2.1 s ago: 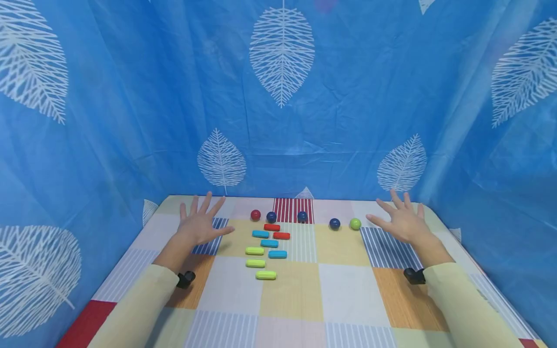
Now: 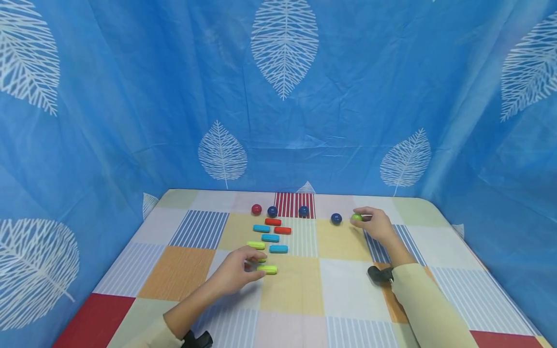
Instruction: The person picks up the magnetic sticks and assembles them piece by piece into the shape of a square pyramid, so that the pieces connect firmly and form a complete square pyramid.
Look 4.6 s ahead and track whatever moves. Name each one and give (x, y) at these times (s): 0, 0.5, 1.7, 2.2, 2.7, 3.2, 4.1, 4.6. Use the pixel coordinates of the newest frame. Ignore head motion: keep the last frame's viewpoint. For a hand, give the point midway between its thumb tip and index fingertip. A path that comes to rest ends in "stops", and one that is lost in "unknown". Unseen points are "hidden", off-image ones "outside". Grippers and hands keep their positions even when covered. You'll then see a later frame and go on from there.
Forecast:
green ball: (356, 219) (356, 220) (354, 233) (348, 251) (342, 268) (340, 272) (345, 266) (346, 264)
lime green magnetic stick: (267, 270) (267, 270) (282, 270) (302, 266) (314, 267) (325, 273) (329, 266) (329, 264)
left hand: (268, 267) (267, 272) (284, 274) (305, 269) (316, 271) (324, 275) (312, 224) (308, 207)
right hand: (355, 216) (356, 218) (355, 233) (349, 253) (344, 270) (341, 273) (346, 268) (347, 266)

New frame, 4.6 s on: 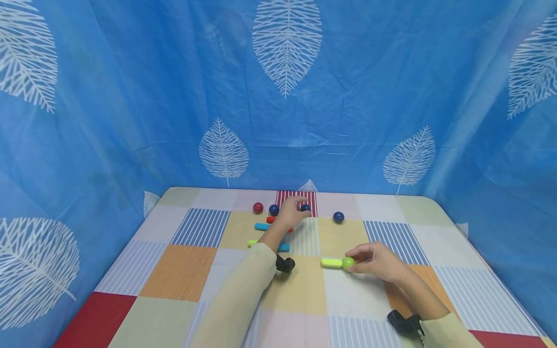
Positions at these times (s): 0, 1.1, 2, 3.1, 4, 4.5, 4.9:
green ball: (348, 263) (348, 263) (348, 263) (348, 263) (347, 266) (347, 271) (351, 278)
dark blue ball: (305, 209) (307, 209) (315, 228) (313, 258) (313, 259) (313, 258) (323, 253)
left hand: (310, 206) (313, 209) (322, 230) (319, 261) (300, 254) (275, 255) (266, 256)
right hand: (349, 265) (349, 265) (349, 266) (348, 265) (336, 259) (328, 265) (333, 264)

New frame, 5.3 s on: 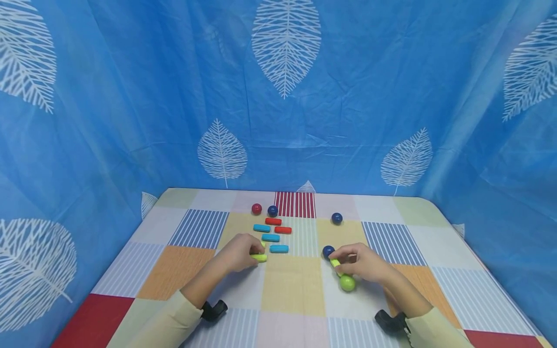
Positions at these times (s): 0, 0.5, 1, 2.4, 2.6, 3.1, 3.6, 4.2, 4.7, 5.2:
lime green magnetic stick: (259, 257) (258, 258) (258, 258) (303, 251) (307, 251) (318, 250) stops
left hand: (264, 261) (263, 261) (264, 261) (309, 254) (313, 253) (322, 253) (325, 253) (333, 232) (340, 218) (344, 218)

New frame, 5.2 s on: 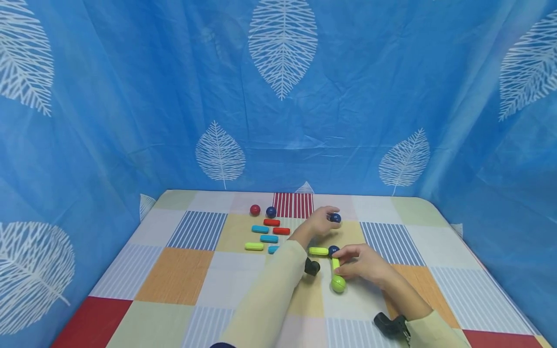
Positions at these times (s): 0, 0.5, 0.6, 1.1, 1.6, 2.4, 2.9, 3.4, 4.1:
dark blue ball: (335, 218) (336, 224) (336, 225) (330, 225) (324, 228) (306, 239) (302, 247) stops
left hand: (343, 218) (342, 225) (342, 225) (336, 226) (331, 228) (313, 241) (309, 250) stops
right hand: (336, 267) (336, 267) (336, 267) (336, 267) (336, 266) (336, 267) (336, 267) (336, 267) (341, 253)

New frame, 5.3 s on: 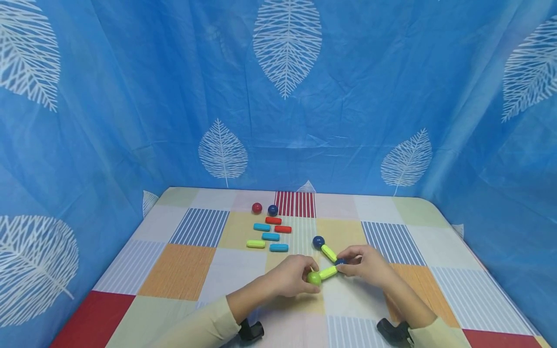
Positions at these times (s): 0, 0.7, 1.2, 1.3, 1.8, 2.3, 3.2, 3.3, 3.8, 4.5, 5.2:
green ball: (314, 278) (304, 273) stops
dark blue ball: (340, 264) (338, 273) stops
dark blue ball: (319, 242) (330, 244) stops
light blue magnetic stick: hidden (279, 247) (279, 247) (279, 247) (279, 247) (279, 247) (281, 248) (281, 248) (281, 249) (284, 248) (299, 243)
left hand: (321, 285) (310, 278) (308, 276) (308, 277) (301, 265) (288, 249) (288, 248) (288, 247) (288, 251) (290, 252) (306, 247)
right hand: (339, 266) (337, 277) (334, 277) (334, 277) (337, 274) (337, 256) (334, 244) stops

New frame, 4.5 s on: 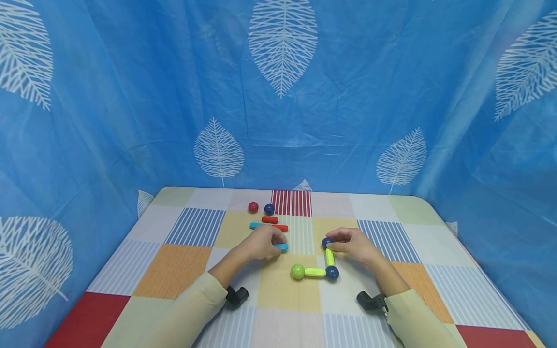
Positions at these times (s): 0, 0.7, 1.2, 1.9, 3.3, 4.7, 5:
light blue magnetic stick: (280, 247) (295, 242) (305, 240) (315, 242) stops
left hand: (287, 251) (302, 246) (311, 244) (320, 245) (276, 209) stops

